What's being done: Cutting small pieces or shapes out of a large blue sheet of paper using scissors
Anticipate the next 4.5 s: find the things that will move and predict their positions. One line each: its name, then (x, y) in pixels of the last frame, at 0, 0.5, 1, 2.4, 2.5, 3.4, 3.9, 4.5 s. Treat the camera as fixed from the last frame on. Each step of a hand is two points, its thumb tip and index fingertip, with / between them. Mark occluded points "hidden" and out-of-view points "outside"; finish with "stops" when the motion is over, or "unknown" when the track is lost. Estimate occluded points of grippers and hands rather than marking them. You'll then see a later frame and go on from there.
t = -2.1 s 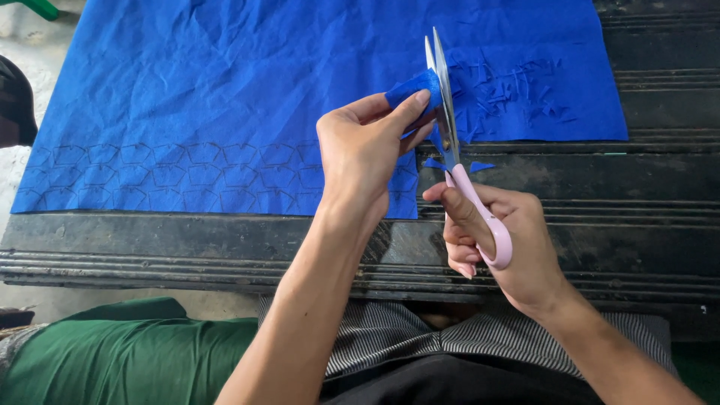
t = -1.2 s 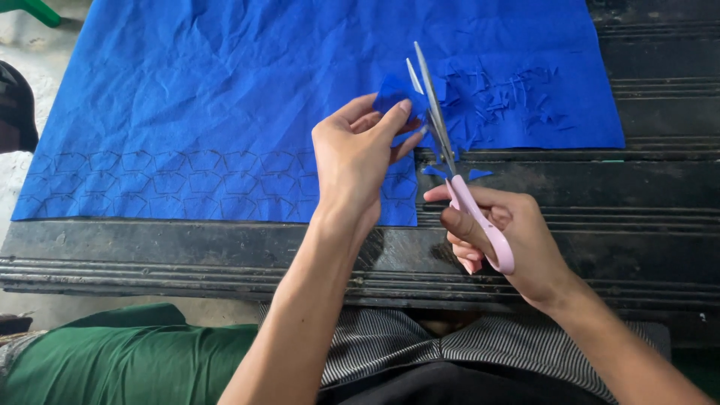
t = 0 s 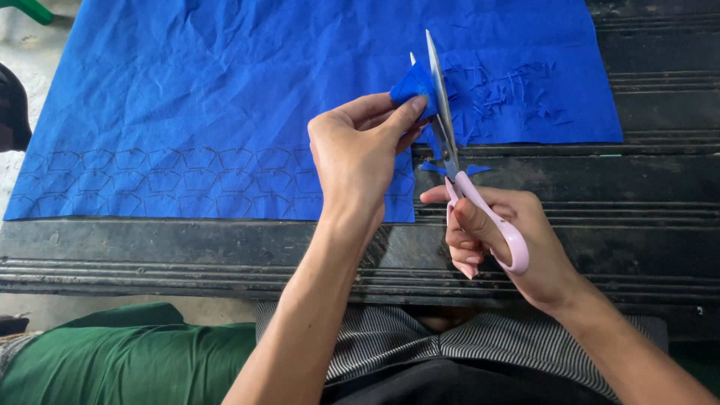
left hand: (425, 99)/(408, 97) (427, 98)/(418, 107) (430, 97)/(415, 114) (427, 95)/(418, 115) (426, 94)/(418, 111) (419, 94)/(412, 96) stops
right hand: (452, 202)/(421, 200) (454, 201)/(423, 202) (454, 207)/(428, 210) (449, 210)/(431, 216) (447, 210)/(430, 218) (450, 217)/(421, 213) (451, 211)/(417, 208) (448, 210)/(424, 215)

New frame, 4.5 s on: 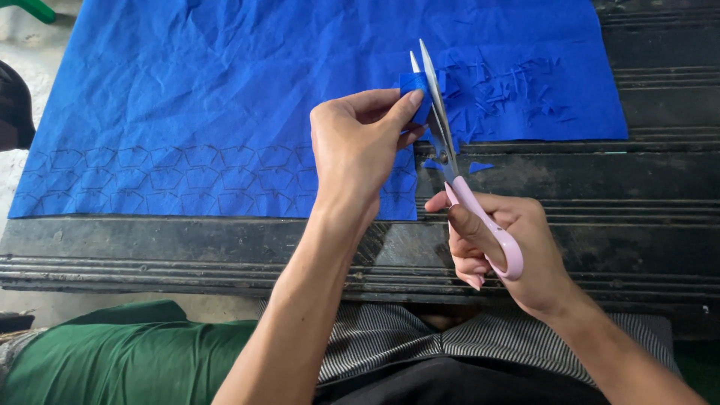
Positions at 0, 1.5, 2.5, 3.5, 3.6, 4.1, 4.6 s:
small blue paper piece: (415, 92) (417, 99) (405, 73) (425, 86) (426, 86) (427, 87) (419, 74)
left hand: (421, 92)/(415, 96) (422, 89)/(421, 100) (398, 86)/(393, 71) (430, 94)/(420, 89) (431, 94)/(421, 90) (432, 94)/(421, 89) (415, 80)/(414, 73)
right hand: (451, 208)/(427, 212) (448, 212)/(432, 213) (449, 194)/(419, 209) (457, 188)/(421, 201) (456, 183)/(421, 203) (456, 189)/(423, 199) (458, 203)/(421, 207)

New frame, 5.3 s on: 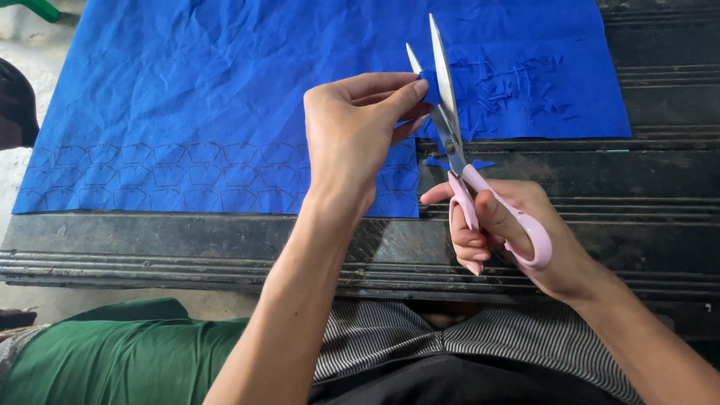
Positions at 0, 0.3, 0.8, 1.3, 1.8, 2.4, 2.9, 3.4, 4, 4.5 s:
pink-handled scissors: (456, 158) (456, 156) (455, 158) (454, 159) (453, 160) (520, 58) (501, 71) (490, 63) (456, 122) (450, 135)
small blue paper piece: (429, 85) (428, 84) (429, 90) (428, 93) (417, 85) (448, 89) (434, 85) (443, 107) (398, 70) (409, 68)
left hand: (427, 83)/(424, 80) (426, 80)/(423, 80) (429, 85)/(426, 83) (430, 89)/(424, 84) (412, 80)/(415, 83) (434, 96)/(432, 91) (418, 90)/(417, 88) (422, 100)/(429, 94) (401, 67)/(388, 60) (419, 71)/(409, 75)
right hand: (477, 198)/(423, 206) (480, 196)/(421, 206) (474, 199)/(422, 206) (465, 196)/(426, 208) (469, 198)/(421, 211) (452, 100)/(474, 79) (440, 128)/(461, 101) (442, 120)/(466, 84) (450, 167)/(429, 165) (459, 175)/(417, 178)

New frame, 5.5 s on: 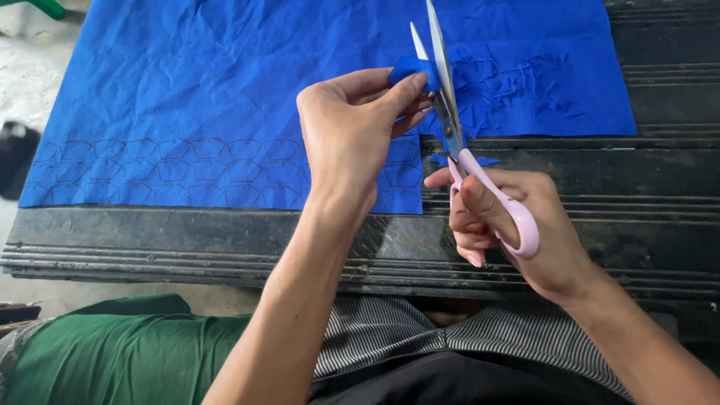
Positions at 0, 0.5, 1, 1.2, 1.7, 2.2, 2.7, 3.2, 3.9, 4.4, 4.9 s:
pink-handled scissors: (454, 141) (454, 145) (472, 134) (482, 131) (495, 126) (489, 125) (480, 123) (462, 99) (459, 96) (470, 96) (466, 142)
small blue paper piece: (414, 72) (410, 73) (402, 96) (398, 113) (417, 97) (409, 97) (414, 88) (414, 88) (414, 88) (414, 88) hidden
small blue paper piece: (451, 139) (451, 139) (451, 139) (451, 139) (451, 139) (451, 139) (445, 147) (426, 160) (424, 144) (433, 145) (411, 101)
left hand: (427, 76)/(415, 79) (425, 76)/(419, 82) (407, 96)/(406, 97) (394, 115)/(393, 107) (430, 60)/(427, 81) (402, 109)/(407, 78) (422, 157)/(441, 147) (419, 168)/(436, 147) (429, 146)/(423, 114) (428, 142)/(420, 131) (425, 104)/(410, 91)
right hand: (463, 182)/(429, 187) (454, 188)/(429, 193) (464, 173)/(446, 177) (466, 173)/(455, 169) (484, 158)/(460, 165) (474, 157)/(457, 163) (457, 154)/(471, 187) (439, 155)/(446, 129) (434, 151)/(457, 117) (444, 151)/(459, 118) (449, 187)/(438, 182)

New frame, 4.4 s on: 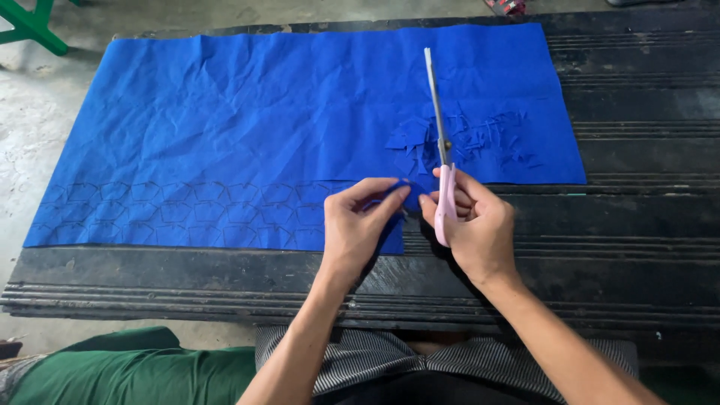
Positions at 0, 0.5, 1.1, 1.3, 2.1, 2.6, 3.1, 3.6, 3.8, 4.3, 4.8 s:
pink-handled scissors: (443, 153) (439, 195) (442, 212) (444, 214) (444, 208) stops
small blue paper piece: (413, 195) (393, 162) (393, 155) (397, 158) (390, 150) (403, 154) (408, 158) stops
left hand: (408, 191)/(401, 182) (404, 164)/(392, 150) (406, 156)/(379, 143) (409, 160)/(385, 144) (386, 156)/(386, 149) (406, 157)/(402, 152) (414, 161)/(407, 154) (416, 161)/(411, 157) (416, 163)/(409, 158) stops
right hand: (423, 198)/(435, 170) (425, 233)/(417, 226) (445, 256)/(411, 234) (451, 259)/(414, 240) (446, 253)/(418, 233) (440, 255)/(411, 234) (448, 250)/(413, 234) (447, 249)/(414, 233) (448, 249)/(414, 234) (441, 247)/(416, 240) (439, 252)/(419, 242)

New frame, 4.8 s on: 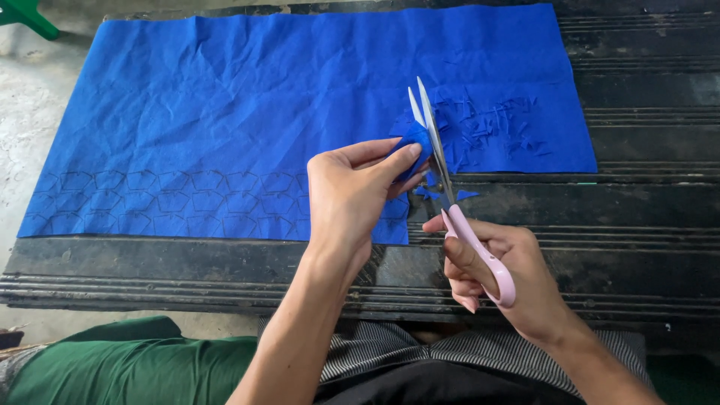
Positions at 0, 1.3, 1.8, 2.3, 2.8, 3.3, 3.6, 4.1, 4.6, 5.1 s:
pink-handled scissors: (448, 197) (444, 180) (442, 191) (440, 193) (443, 192) stops
small blue paper piece: (415, 145) (393, 135) (397, 124) stops
left hand: (419, 145)/(411, 143) (402, 141)/(392, 165) (407, 130)/(396, 158) (409, 134)/(388, 172) (414, 131)/(390, 168) (415, 136)/(394, 171) (415, 135)/(389, 171) (410, 133)/(398, 165) (411, 132)/(398, 163) (407, 126)/(396, 152)
right hand: (446, 241)/(424, 231) (436, 221)/(419, 201) (444, 236)/(411, 216) (441, 236)/(409, 220) (449, 236)/(412, 220) (449, 234)/(414, 222) (444, 239)/(418, 228) (443, 242)/(419, 234) (443, 244)/(420, 235) (443, 240)/(422, 228)

